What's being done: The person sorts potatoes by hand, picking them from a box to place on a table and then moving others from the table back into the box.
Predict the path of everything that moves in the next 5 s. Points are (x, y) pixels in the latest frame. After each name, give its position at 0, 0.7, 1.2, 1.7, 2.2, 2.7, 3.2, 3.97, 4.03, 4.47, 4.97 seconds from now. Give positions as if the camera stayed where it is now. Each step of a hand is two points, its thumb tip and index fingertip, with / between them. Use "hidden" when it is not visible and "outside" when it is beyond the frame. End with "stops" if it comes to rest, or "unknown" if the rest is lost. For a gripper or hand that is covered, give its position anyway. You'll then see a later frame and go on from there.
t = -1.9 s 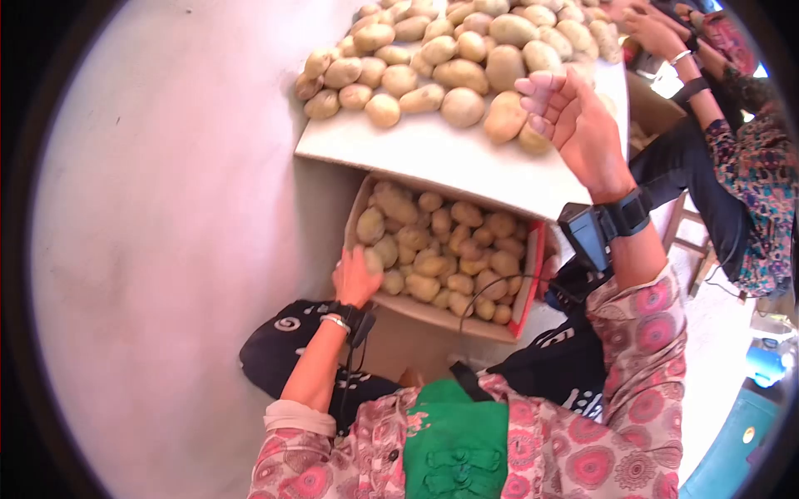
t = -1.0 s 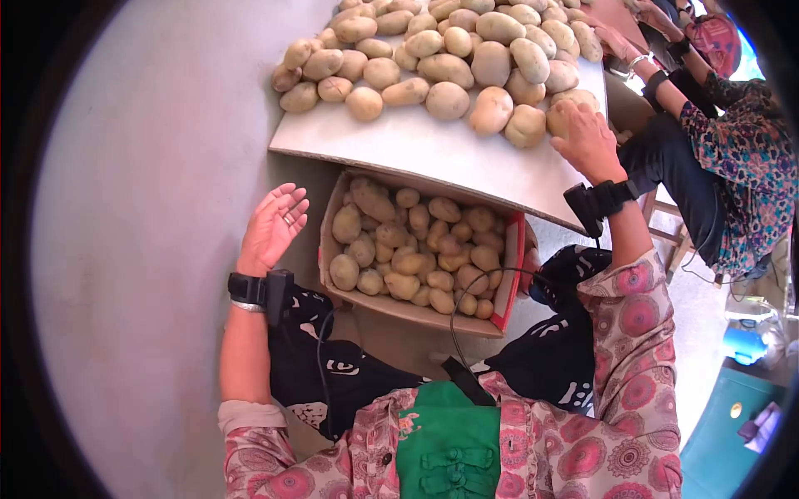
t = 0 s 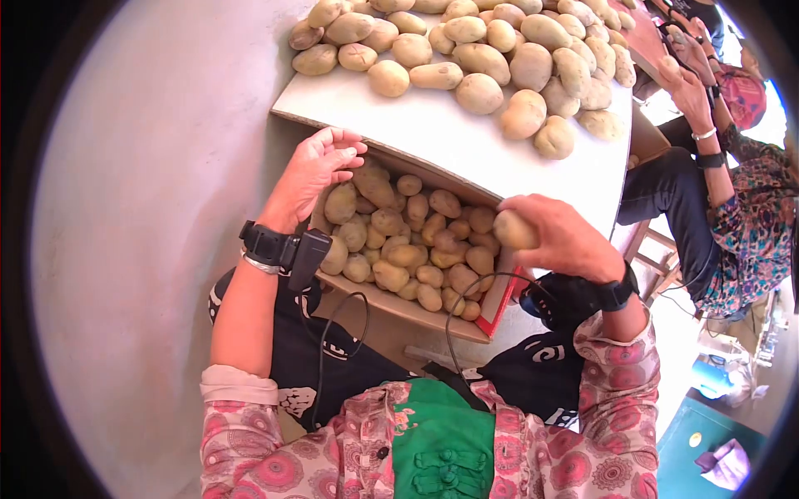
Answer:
tan oval potato: (514, 230) (426, 218) stops
lumpy yellow potato: (553, 137) (554, 136) (554, 135) (528, 184) (400, 254) stops
orange-tan potato: (522, 115) (522, 115) (522, 115) (522, 115) (522, 115) (521, 123) (530, 160) (358, 253) stops
round tan potato: (478, 94) (478, 94) (478, 94) (478, 94) (478, 94) (478, 94) (478, 94) (478, 94) (478, 94) (476, 94) (480, 120)
left hand: (355, 147)/(357, 140) (358, 144)/(362, 136) (351, 141)/(355, 134) (341, 141)/(348, 134) (342, 140)/(348, 130) (339, 143)/(345, 133) (333, 143)/(339, 135) (336, 145)/(342, 136) (335, 143)/(341, 134) (322, 133)/(330, 123) (324, 133)/(333, 123)
right hand: (522, 251)/(511, 206) (557, 134)/(563, 111) (555, 135)/(578, 111) (516, 194)/(519, 160) (485, 171)/(480, 144) (511, 116)/(525, 96) (520, 164)/(531, 137) (473, 130)/(480, 84) (476, 120)/(486, 75) (459, 105)/(477, 78) (463, 131)/(472, 102)

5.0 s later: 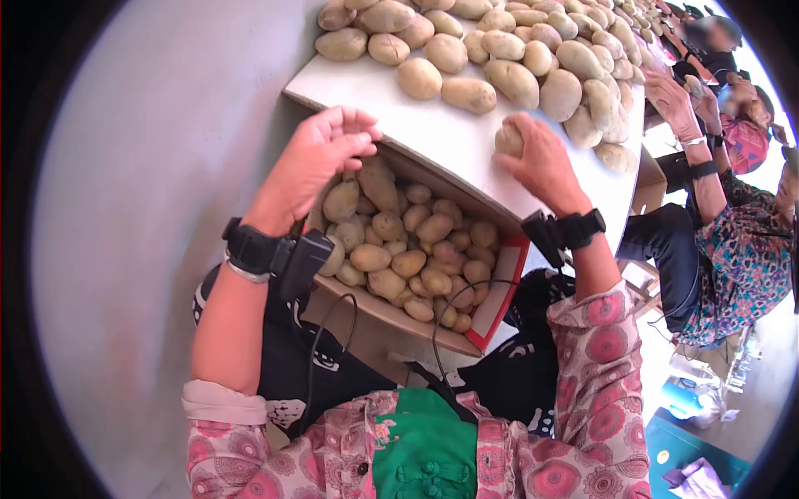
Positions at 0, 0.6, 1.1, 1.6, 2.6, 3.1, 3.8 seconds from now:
round tan potato: (511, 140) (480, 208) (466, 255) stops
small elongated potato: (468, 94) (468, 94) (468, 94) (468, 94) (457, 108) (436, 182) (415, 211)
left hand: (368, 132)/(375, 122) (381, 134)/(385, 124) (393, 135)/(396, 127) (372, 131)/(376, 121) (353, 128)/(360, 119) (353, 127)/(360, 119) (336, 124)/(345, 114)
right hand: (502, 151)/(514, 123) (486, 231)/(474, 198) (507, 222)/(494, 207) (484, 140)/(483, 104) (442, 125)/(453, 89) (439, 194)/(422, 163) (460, 147)/(457, 117)

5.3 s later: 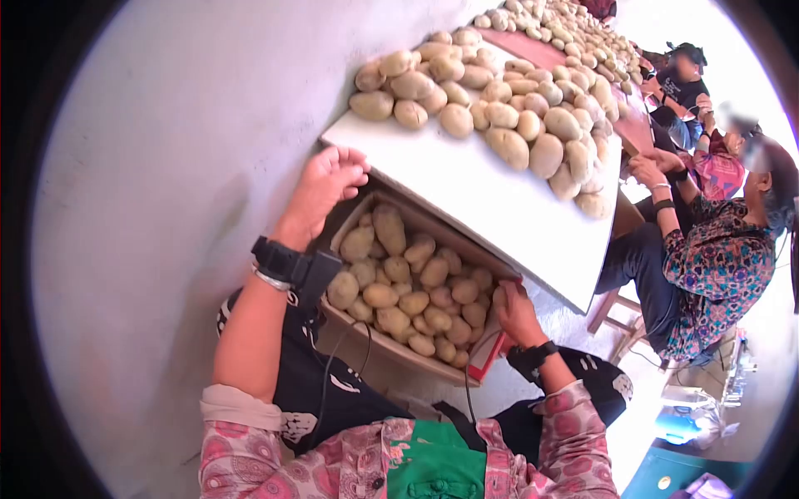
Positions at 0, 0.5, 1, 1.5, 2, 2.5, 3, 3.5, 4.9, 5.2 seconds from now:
oblong tan potato: (411, 85) (411, 85) (414, 90) (418, 109) (427, 336) (436, 322) (420, 342) hidden hidden hidden
round yellow potato: (456, 120) (456, 120) (456, 120) (456, 120) (456, 120) (456, 120) (456, 120) (456, 120) hidden (476, 187)
small potato with cross mark: (409, 114) (409, 114) (409, 114) (409, 114) (409, 114) (409, 114) (409, 114) (409, 114) (421, 136) (439, 213)
left hand: (359, 167)/(363, 161) (383, 159)/(371, 129) (424, 108)/(426, 67) (450, 142)/(438, 102) (444, 356)/(440, 338) (458, 338)/(448, 322) (433, 363)/(434, 347) (400, 220)/(401, 209) (333, 135)/(335, 130) (340, 134)/(343, 130)
right hand: (502, 308)/(501, 283) (515, 299)/(506, 280) (522, 291)/(518, 277) (593, 250)/(591, 240) (664, 280)/(662, 269) (656, 281)/(654, 271) (644, 270)/(639, 261) (557, 242)/(547, 225) (408, 145)/(434, 143) (433, 227)/(457, 209)

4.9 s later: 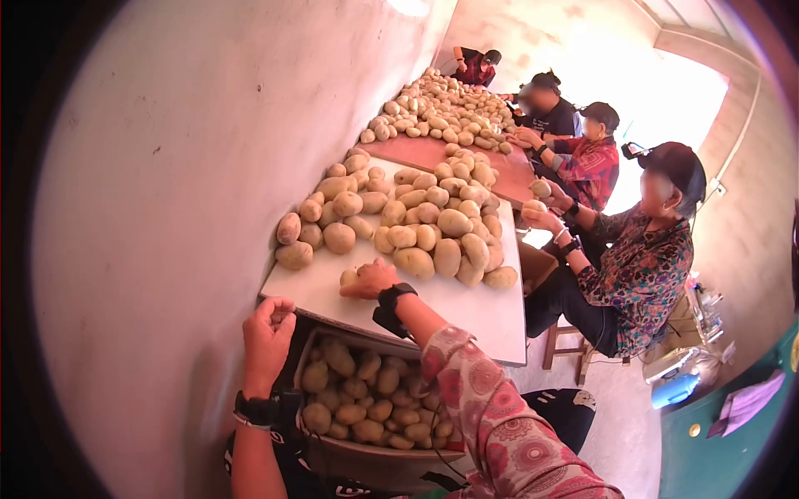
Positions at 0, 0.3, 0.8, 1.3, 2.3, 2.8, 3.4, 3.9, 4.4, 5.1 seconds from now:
small potato with cross mark: (350, 278) (387, 341) (457, 398) (440, 378) (440, 378) hidden hidden hidden hidden hidden
reddish potato: (288, 228) (288, 228) (288, 228) (288, 228) (288, 228) (288, 228) (288, 214) (357, 287) (378, 303) (378, 302)
small yellow potato: (310, 210) (310, 210) (310, 210) (310, 210) (310, 210) (310, 210) (314, 188) (372, 260) (404, 284) hidden
left hand: (291, 314)/(291, 308) (295, 310)/(295, 305) (298, 293)/(301, 286) (279, 283)/(282, 276) (258, 278)/(256, 268) (255, 286)/(249, 277) (262, 290)/(260, 278) (291, 292)/(289, 281) (382, 319)/(378, 280) (392, 313)/(395, 285)
right hand: (343, 292)/(362, 280) (388, 356)/(400, 334) (456, 412)/(464, 393) (453, 400)/(455, 389) (411, 357)/(406, 352) (311, 235)/(312, 210) (284, 230)/(299, 199) (352, 304)/(362, 263) (386, 323)/(396, 286) (420, 436)/(403, 417)

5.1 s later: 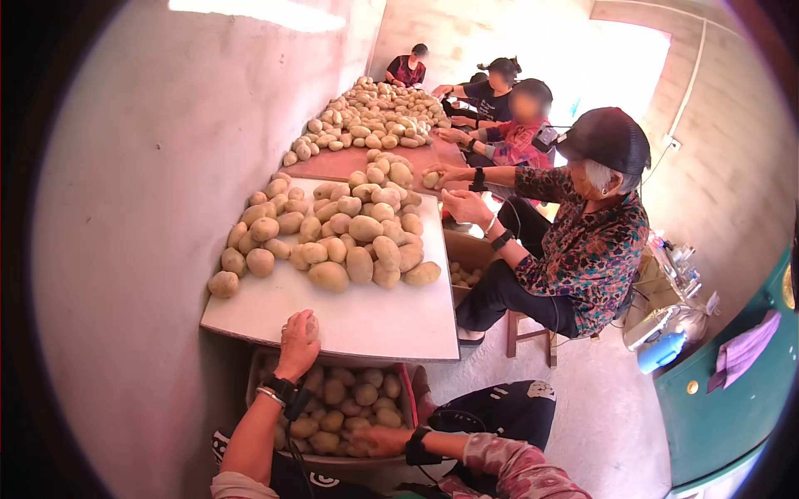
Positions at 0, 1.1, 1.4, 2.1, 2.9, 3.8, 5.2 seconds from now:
reddish potato: (308, 328) (241, 333) (247, 336) (324, 407) stops
large tan potato: (263, 230) (263, 230) (263, 230) (263, 230) (261, 226) (367, 376) (298, 367)
left hand: (314, 340)/(310, 313) (230, 331)/(240, 331) (231, 335)/(245, 340) (250, 351)/(251, 342) (191, 339)/(190, 332) (196, 337)/(197, 329) (177, 333)/(174, 323)
right hand: (369, 451)/(350, 435) (407, 423)/(409, 407) (403, 407)/(406, 395) (360, 394)/(355, 381) (253, 244)/(257, 212) (375, 357)/(353, 367) (249, 362)/(246, 345)

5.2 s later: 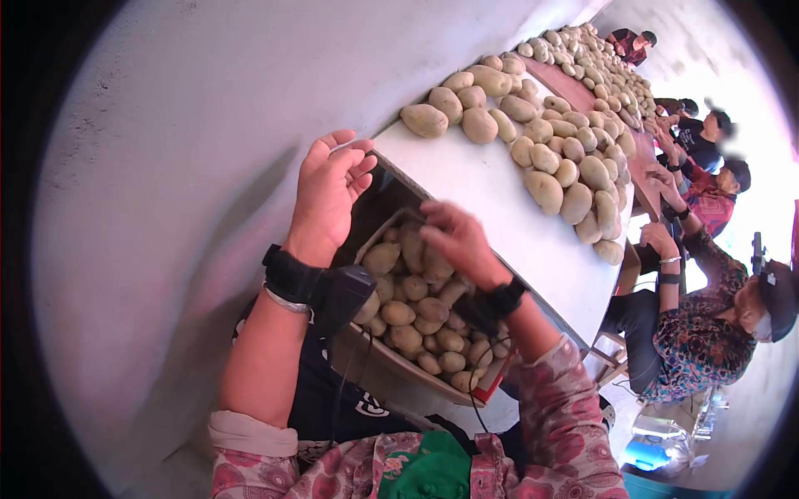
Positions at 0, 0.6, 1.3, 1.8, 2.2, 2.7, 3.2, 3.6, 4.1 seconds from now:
tapered yellowish potato: (423, 120) (417, 116) (512, 230) (554, 276) (544, 284) (445, 344) stops
oblong beige potato: (446, 105) (438, 96) (536, 208) (583, 257) (594, 268) (594, 268) (575, 267) (498, 352) (511, 297)
left hand: (356, 150)/(355, 134) (360, 149)/(358, 136) (404, 159)/(405, 147) (439, 178)/(436, 166) (449, 181)/(450, 172) (444, 181)/(446, 174) (451, 186)/(454, 179) (452, 192)/(456, 184) (454, 195)/(458, 187)
right hand: (423, 236)/(424, 210) (413, 136)/(427, 104) (504, 252)/(523, 222) (548, 292)/(570, 262) (543, 305)/(564, 268) (593, 265)/(602, 250) (564, 279)/(580, 263) (504, 364)/(501, 334) (538, 303)/(536, 292)

